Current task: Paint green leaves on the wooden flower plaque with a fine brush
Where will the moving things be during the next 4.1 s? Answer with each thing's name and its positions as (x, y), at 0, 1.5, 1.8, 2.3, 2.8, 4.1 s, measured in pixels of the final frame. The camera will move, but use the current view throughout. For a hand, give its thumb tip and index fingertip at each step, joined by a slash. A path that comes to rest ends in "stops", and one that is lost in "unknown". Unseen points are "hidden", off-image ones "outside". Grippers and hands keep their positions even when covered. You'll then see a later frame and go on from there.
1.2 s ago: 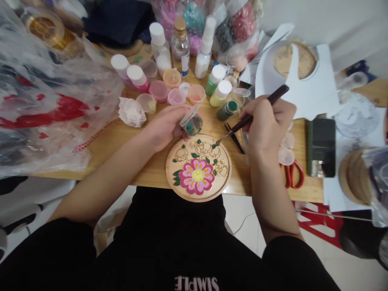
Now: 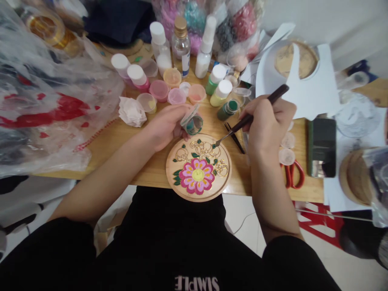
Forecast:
right hand: (250, 98)/(241, 120) (249, 106)/(241, 120) (249, 102)/(241, 120) (249, 108)/(241, 121) (250, 104)/(241, 120) (250, 101)/(241, 121)

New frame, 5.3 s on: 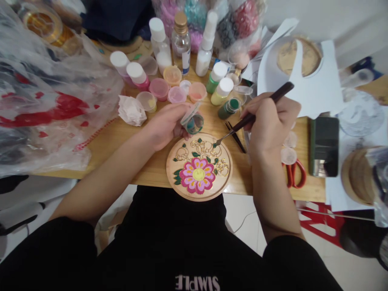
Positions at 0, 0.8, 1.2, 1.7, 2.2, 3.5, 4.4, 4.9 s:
left hand: (197, 101)/(202, 111) (198, 102)/(200, 114) (195, 111)/(198, 118) (199, 107)/(198, 117) (197, 110)/(198, 118) (198, 107)/(198, 117) (200, 108)/(197, 117) (198, 111)/(197, 117)
right hand: (252, 101)/(243, 120) (256, 99)/(247, 118) (251, 98)/(241, 118) (253, 99)/(243, 119) (254, 97)/(244, 118) (250, 105)/(241, 119) (255, 104)/(247, 116) (265, 90)/(253, 108)

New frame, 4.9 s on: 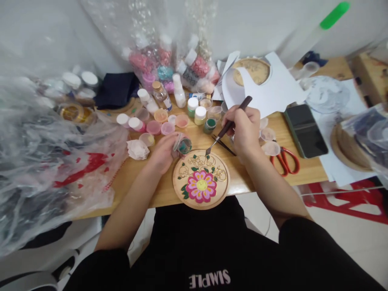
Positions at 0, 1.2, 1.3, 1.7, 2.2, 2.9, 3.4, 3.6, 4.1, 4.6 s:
dark-handled palette knife: (229, 125) (227, 124) (227, 122) (227, 123) (224, 125) (224, 124) (223, 125) (222, 125) stops
right hand: (227, 110)/(223, 125) (221, 105)/(222, 119) (222, 104)/(222, 118) (221, 103)/(224, 120) (215, 106)/(220, 120) (216, 109)/(221, 121) (216, 112)/(220, 121) (216, 112)/(220, 122) (214, 106)/(218, 123) (212, 108)/(217, 124)

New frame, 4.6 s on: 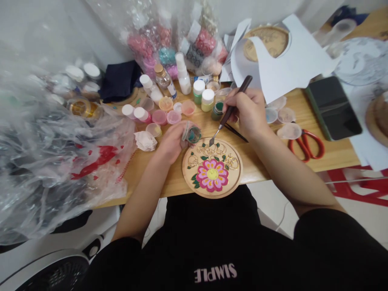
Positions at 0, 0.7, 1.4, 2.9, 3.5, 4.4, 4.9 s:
dark-handled palette knife: (231, 110) (231, 109) (230, 110) (223, 95) (226, 96) (229, 95) (230, 94)
small clear cup of green paint: (193, 134) (193, 134) (193, 134) (200, 123) (199, 123) (200, 123) (201, 119)
left hand: (193, 122)/(195, 130) (193, 124)/(196, 130) (194, 122)/(196, 130) (205, 107)/(202, 112) (200, 113)/(206, 113) (200, 112)/(203, 113) (200, 108)/(204, 109)
right hand: (221, 88)/(227, 107) (221, 86)/(225, 106) (220, 86)/(225, 106) (211, 89)/(211, 98) (214, 84)/(215, 103) (208, 95)/(210, 109) (215, 97)/(212, 106)

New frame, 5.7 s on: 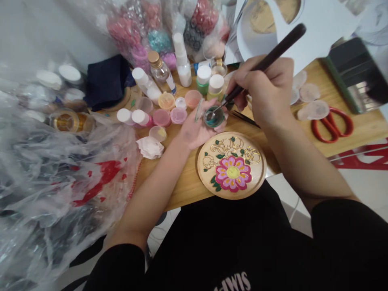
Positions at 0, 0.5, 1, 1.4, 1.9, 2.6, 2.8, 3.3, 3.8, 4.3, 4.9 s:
dark-handled palette knife: (256, 71) (252, 74) (258, 85) (256, 90) (266, 85) (250, 85) (250, 85) (249, 82) stops
right hand: (235, 79)/(233, 90) (231, 78)/(231, 94) (223, 96)/(225, 104) (231, 103)/(224, 108) (236, 92)/(229, 101) (225, 97)/(223, 107) (226, 96)/(223, 105) (221, 90)/(224, 103) (221, 90)/(223, 103) (219, 86)/(221, 103) (217, 90)/(219, 106)

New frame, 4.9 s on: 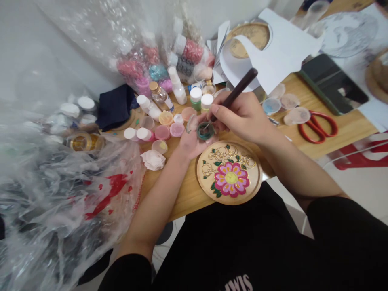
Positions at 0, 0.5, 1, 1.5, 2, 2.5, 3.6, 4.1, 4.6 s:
dark-handled palette knife: (230, 99) (231, 100) (238, 102) (238, 103) (240, 103) (238, 104) (228, 110) (213, 114) (217, 117)
left hand: (206, 112)/(210, 120) (208, 114)/(210, 121) (206, 114)/(210, 121) (207, 115)/(211, 119) (207, 117)/(213, 119) (210, 117)/(212, 119) (214, 111)/(216, 120) unknown
right hand: (206, 108)/(210, 120) (208, 110)/(211, 119) (214, 112)/(214, 118) (215, 112)/(214, 119) (218, 111)/(216, 118) (219, 114)/(218, 122) (212, 113)/(214, 124) (200, 122)/(211, 127) (208, 121)/(204, 126)

